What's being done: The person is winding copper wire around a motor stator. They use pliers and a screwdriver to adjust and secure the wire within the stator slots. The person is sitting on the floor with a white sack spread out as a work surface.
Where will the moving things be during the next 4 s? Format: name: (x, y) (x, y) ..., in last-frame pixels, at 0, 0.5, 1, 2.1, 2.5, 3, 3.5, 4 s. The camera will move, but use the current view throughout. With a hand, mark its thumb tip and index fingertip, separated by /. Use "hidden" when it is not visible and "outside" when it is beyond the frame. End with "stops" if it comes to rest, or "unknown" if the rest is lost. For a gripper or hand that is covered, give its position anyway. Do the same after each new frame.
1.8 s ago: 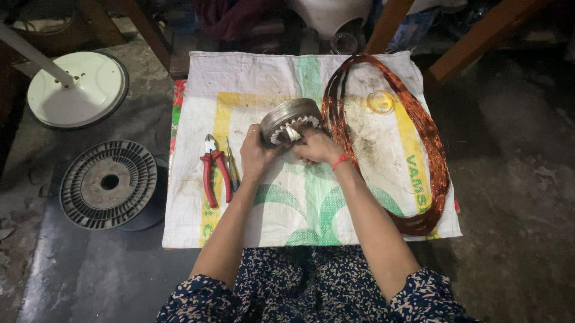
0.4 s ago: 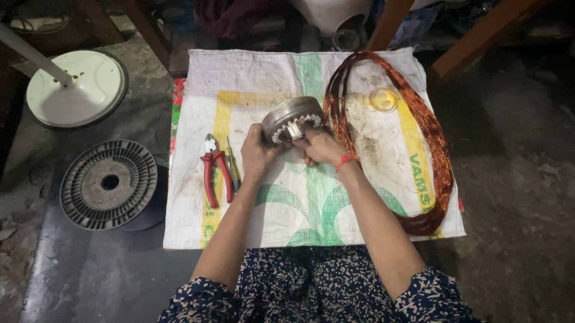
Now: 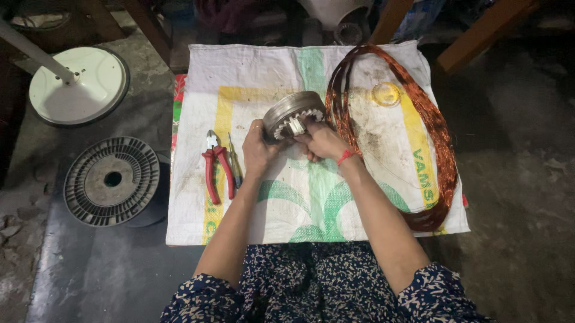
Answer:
right hand: (298, 137)/(299, 119) (304, 150)/(306, 136) (304, 152)/(305, 135) (298, 158)/(306, 133) (298, 158)/(304, 135) (299, 155)/(301, 134) (305, 152)/(302, 133) (307, 149)/(307, 133)

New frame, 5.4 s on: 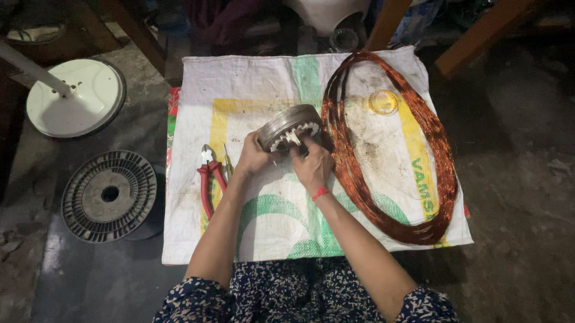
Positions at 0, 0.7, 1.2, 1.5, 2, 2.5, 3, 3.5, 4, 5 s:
right hand: (292, 147)/(298, 133) (291, 151)/(292, 150) (292, 154)/(294, 142) (294, 148)/(301, 131) (295, 148)/(300, 132) (292, 147)/(294, 132) (298, 149)/(298, 136) (305, 148)/(302, 139) (303, 150)/(300, 140) (303, 151)/(301, 148)

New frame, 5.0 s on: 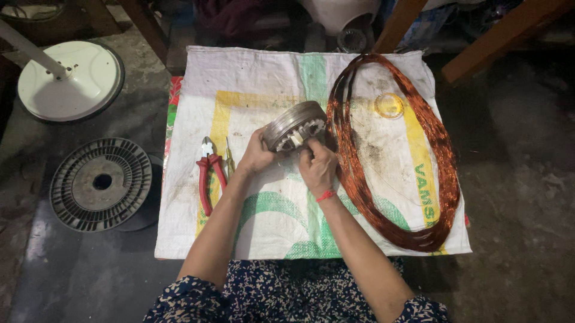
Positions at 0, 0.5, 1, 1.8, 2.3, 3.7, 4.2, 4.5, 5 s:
round metal motor stator: (294, 127) (294, 127) (296, 127) (296, 127) (296, 127) (309, 130) stops
red-handled pliers: (209, 169) (209, 169) (209, 169) (209, 169) (209, 169) (222, 158) (217, 156) (306, 181) (320, 175)
left hand: (289, 156)/(287, 130) (287, 157)/(287, 131) (288, 157)/(287, 132) (290, 155)/(289, 132) (288, 155)/(287, 132) (240, 165)/(207, 143) (228, 144)/(192, 125) (308, 171)/(282, 143) (344, 114)/(321, 87)
right hand: (307, 149)/(305, 146) (309, 150)/(307, 146) (310, 149)/(310, 142) (304, 149)/(302, 139) (299, 152)/(296, 137) (303, 165)/(302, 159) (295, 170)/(296, 167) (301, 205)/(299, 177) (323, 199)/(311, 176)

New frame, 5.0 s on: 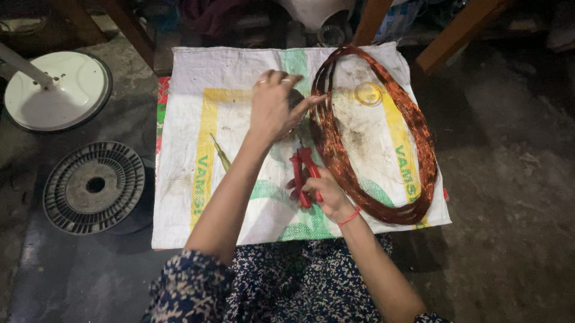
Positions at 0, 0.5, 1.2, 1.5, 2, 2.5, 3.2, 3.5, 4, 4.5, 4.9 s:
round metal motor stator: (289, 111) (280, 106) (277, 111) (277, 111) (275, 112) (275, 112) (271, 116) (266, 120) (273, 118) (272, 122) (273, 123)
red-handled pliers: (304, 166) (293, 164) (291, 162) (290, 161) (288, 158) (291, 159) (303, 164) (320, 128) (266, 83) (257, 91) (257, 91)
left hand: (319, 102)/(297, 79) (302, 98)/(299, 87) (300, 101)/(297, 89) (302, 102)/(298, 91) (299, 104)/(298, 92) (298, 104)/(297, 91) (295, 100)/(289, 88) (285, 115)/(284, 98) (293, 117)/(290, 99) (294, 108)/(286, 94) (297, 106)/(288, 92)
right hand: (307, 187)/(294, 166) (308, 180)/(285, 172) (307, 179)/(285, 177) (306, 178)/(284, 177) (300, 176)/(293, 174) (301, 180)/(297, 180) (305, 181)/(299, 167) (317, 136)/(316, 131) (279, 94)/(278, 92) (294, 143)/(290, 132) (290, 150)/(289, 137)

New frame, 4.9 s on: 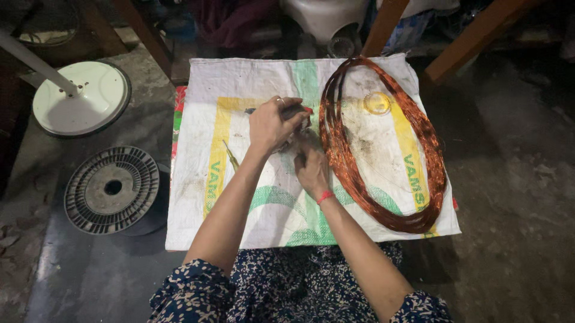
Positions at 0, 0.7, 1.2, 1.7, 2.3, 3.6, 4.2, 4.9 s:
left hand: (308, 114)/(299, 100) (240, 118)/(271, 111) (244, 118)/(272, 116) (245, 118)/(275, 115) (247, 120)/(275, 116) (245, 119)/(271, 118) stops
right hand: (300, 157)/(299, 144) (298, 155)/(296, 150) (295, 152)/(295, 144) (293, 157)/(295, 148) (289, 159)/(292, 130) (294, 154)/(286, 132) (294, 154)/(288, 137) (293, 155)/(295, 149)

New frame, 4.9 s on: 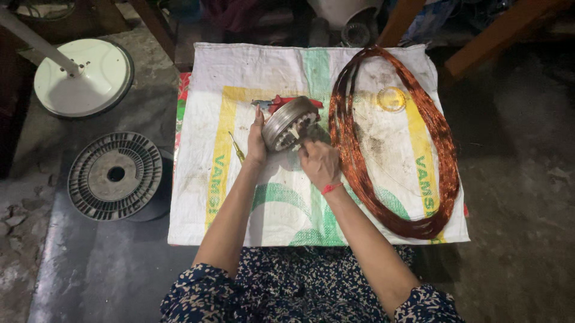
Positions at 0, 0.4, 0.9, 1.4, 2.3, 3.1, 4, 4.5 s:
small yellow-green screwdriver: (239, 153) (234, 150) (274, 176) (306, 162) (308, 146) (313, 152) (312, 165) (311, 165)
left hand: (255, 111)/(281, 112) (246, 146)/(227, 135) (272, 174)/(243, 154) (277, 160)/(251, 137) (287, 143)/(271, 123) (290, 148)/(272, 127) (291, 147)/(268, 128) (291, 146)/(274, 131)
right hand: (302, 148)/(304, 142) (303, 151)/(305, 144) (284, 180)/(288, 165) (308, 169)/(311, 164) (315, 156)/(319, 152) (323, 161)/(324, 159) (309, 170)/(315, 164) (310, 170)/(313, 163)

